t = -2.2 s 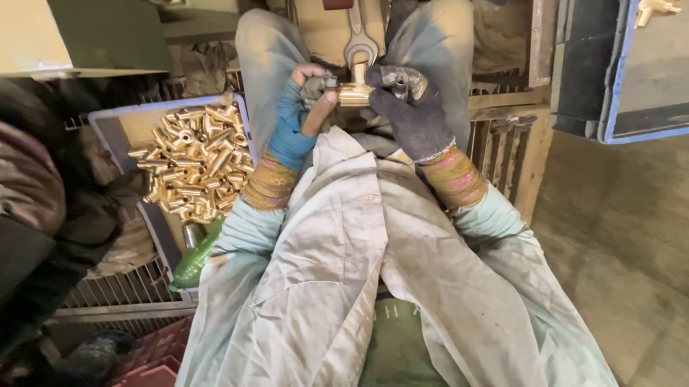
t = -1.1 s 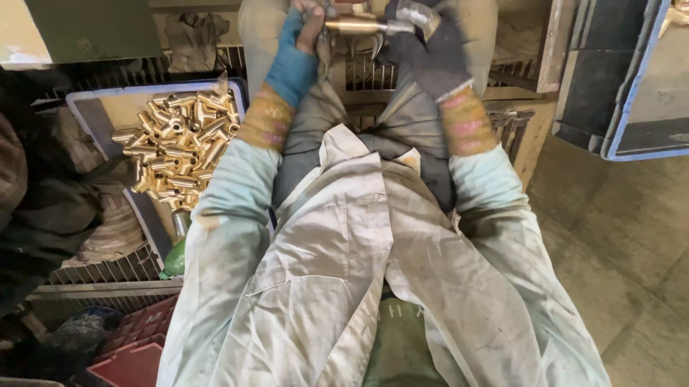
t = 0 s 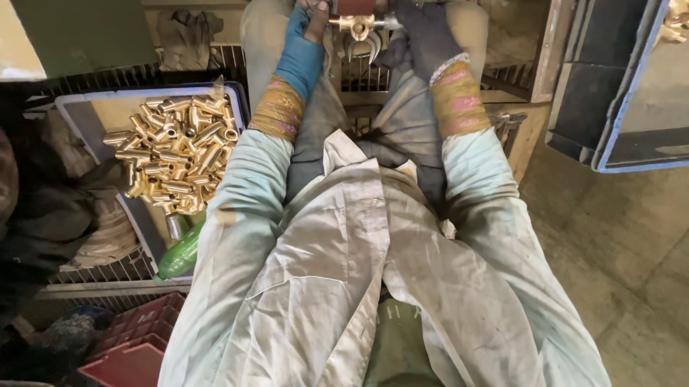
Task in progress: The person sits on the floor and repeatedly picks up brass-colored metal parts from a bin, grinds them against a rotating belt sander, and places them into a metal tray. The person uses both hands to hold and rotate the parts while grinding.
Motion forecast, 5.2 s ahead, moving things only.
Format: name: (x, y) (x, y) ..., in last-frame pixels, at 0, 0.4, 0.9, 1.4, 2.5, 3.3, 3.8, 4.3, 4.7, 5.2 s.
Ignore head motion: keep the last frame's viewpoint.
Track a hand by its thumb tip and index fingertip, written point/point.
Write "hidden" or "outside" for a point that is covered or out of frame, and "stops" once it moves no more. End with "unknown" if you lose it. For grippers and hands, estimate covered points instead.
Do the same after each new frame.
steel holding rod: (389, 24) (395, 19) (377, 23) (392, 13) (382, 11) (406, 35) (401, 22) (389, 29) (399, 30) (386, 27)
left hand: (324, 5)/outside (320, 7)/outside (318, 9)/(318, 11) (319, 3)/(318, 8) (318, 4)/(319, 10) (327, 18)/(331, 14) (330, 11)/(333, 8) (330, 12)/(334, 5) (323, 10)/outside (322, 12)/(326, 4)
right hand: (400, 0)/(392, 12) (389, 24)/(401, 11) (392, 12)/(387, 24) (393, 15)/(396, 12) outside/(396, 2) (402, 42)/(402, 32) (388, 46)/(399, 29) (405, 20)/(403, 24) (398, 27)/(396, 16) (401, 11)/(400, 22)

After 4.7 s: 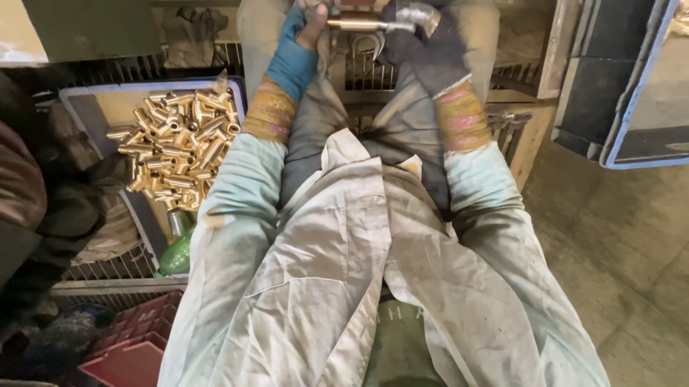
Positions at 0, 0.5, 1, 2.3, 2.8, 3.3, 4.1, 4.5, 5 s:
brass T-shaped fitting: (357, 22) (357, 22) (312, 100) hidden hidden hidden hidden hidden hidden
brass T-shaped fitting: hidden hidden hidden hidden hidden hidden (340, 129) (359, 125) (358, 48)
steel holding rod: (398, 26) (385, 22) (353, 118) hidden hidden hidden hidden (387, 136) (397, 55)
rag-wrapped holding rod: (327, 24) (328, 21) (277, 81) (298, 69) (283, 70) (295, 68) (310, 112) (323, 111) (327, 45)
left hand: (321, 5)/outside (321, 6)/outside (291, 83)/(285, 71) (314, 77)/(309, 64) (298, 78)/(291, 66) (313, 76)/(307, 66) (319, 104)/(317, 96) (336, 110)/(332, 99) (323, 37)/(326, 30)
right hand: (397, 23)/(395, 12) (400, 6)/(399, 18) (352, 136)/(350, 123) (594, 52)/(614, 32) outside (658, 64)/(667, 50) (362, 157)/(363, 130) (369, 148)/(371, 114) (399, 63)/(394, 45)

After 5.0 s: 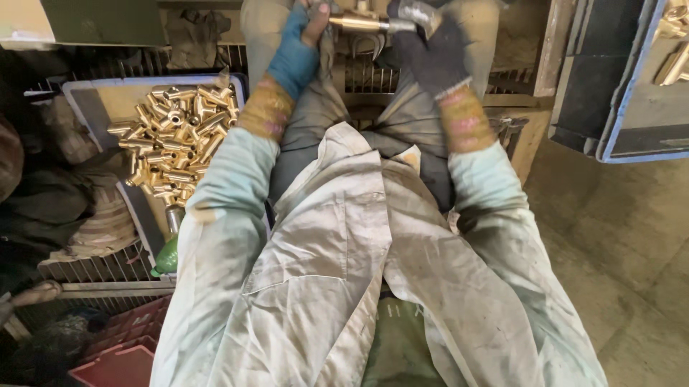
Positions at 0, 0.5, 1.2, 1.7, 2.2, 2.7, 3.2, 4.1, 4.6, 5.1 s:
brass T-shaped fitting: (360, 20) (357, 11) (357, 14) (354, 6) (351, 18) (352, 6) (352, 16) (361, 9) (360, 19) (361, 15)
steel holding rod: (399, 25) (394, 10) (387, 13) (392, 5) (380, 12) (394, 4) (377, 8) (400, 10) (385, 17) (393, 13)
left hand: (324, 10)/(327, 5) (324, 0)/outside outside outside (320, 1)/outside outside/(321, 0) (321, 2)/(320, 8) outside (326, 2)/(326, 2) outside
right hand: (401, 33)/(396, 15) (397, 17)/(396, 14) (396, 15)/outside (390, 17)/(397, 11) outside/(387, 11) (390, 10)/outside outside (395, 19)/(393, 10) (398, 8)/(393, 6) (406, 15)/outside

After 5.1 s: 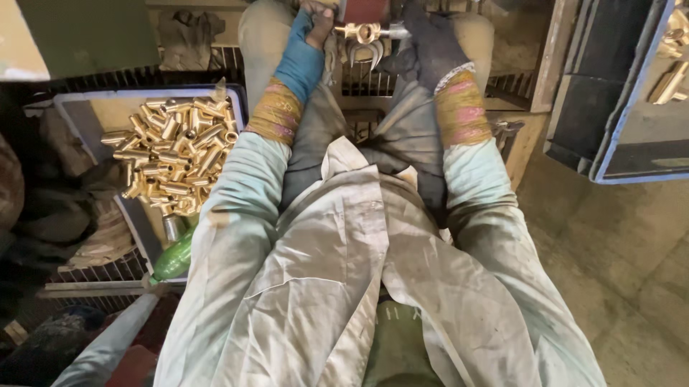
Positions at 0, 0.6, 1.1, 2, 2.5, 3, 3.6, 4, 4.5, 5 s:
brass T-shaped fitting: (363, 32) (358, 37) (334, 99) (384, 109) (391, 102) (388, 102) (383, 101) (383, 100) (380, 98) (371, 97)
green plastic bottle: (172, 259) (172, 259) (172, 259) (172, 259) (162, 266) (128, 284) (66, 322) outside outside (11, 337)
steel holding rod: (395, 32) (384, 32) (361, 119) hidden hidden hidden hidden hidden hidden hidden
rag-wrapped holding rod: (335, 30) (331, 33) (303, 72) hidden hidden hidden hidden hidden hidden hidden
left hand: (328, 14)/(329, 15) (322, 14)/(326, 18) (319, 79)/(313, 66) (150, 209)/(145, 209) (163, 256)/(150, 246) (158, 244)/(160, 250) (129, 238)/(120, 247) (130, 205)/(120, 207) (143, 200)/(139, 198) (118, 208)/(103, 206)
right hand: (407, 35)/(399, 12) (400, 22)/(392, 26) (351, 134)/(347, 122) (375, 121)/(373, 103) (376, 114)/(381, 97) (374, 115)/(382, 97) (371, 114)/(375, 95) (369, 114)/(375, 96) (365, 110)/(372, 90) (357, 109)/(361, 89)

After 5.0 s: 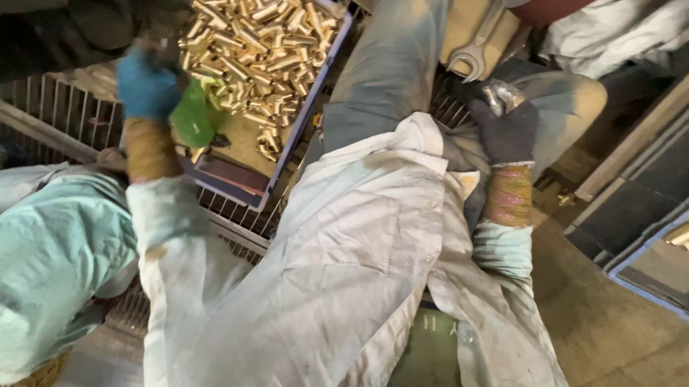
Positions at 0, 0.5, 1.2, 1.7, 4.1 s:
green plastic bottle: (194, 111) hidden outside outside outside
rag-wrapped holding rod: hidden (245, 14) hidden hidden (497, 126)
left hand: (178, 66)/(168, 55) (278, 8)/outside outside outside (505, 113)/(510, 110)
right hand: (475, 104)/(488, 89) (479, 95)/(488, 79) (473, 96)/(487, 84) (468, 100)/(482, 89) (600, 180)/(616, 172)

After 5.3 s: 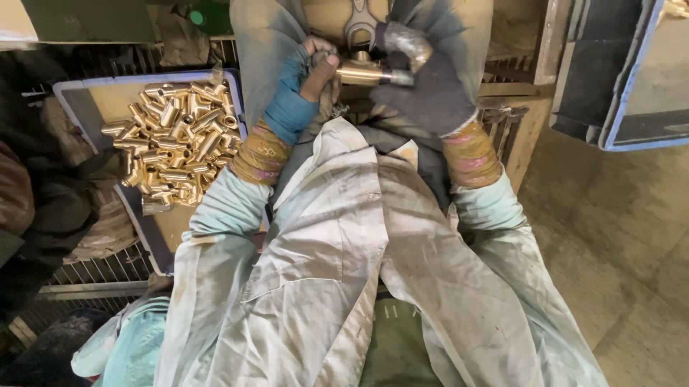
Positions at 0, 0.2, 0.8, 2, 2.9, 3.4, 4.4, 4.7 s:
brass T-shaped fitting: (360, 71) (355, 61) (349, 8) (350, 7) (343, 9) (339, 1) outside (348, 37)
steel holding rod: (398, 77) (398, 65) (390, 9) (380, 4) (368, 1) outside outside (393, 41)
rag-wrapped holding rod: (324, 65) (322, 57) (319, 9) (324, 8) (316, 6) (312, 6) (317, 2) (314, 36)
left hand: (334, 58)/(334, 56) (326, 43)/(326, 43) outside outside outside outside outside (315, 27)/(314, 25)
right hand: (378, 95)/(386, 39) (406, 67)/(407, 47) (386, 17)/(384, 6) outside/(388, 1) outside/(374, 2) (381, 6)/(388, 8) outside (390, 56)/(387, 35)

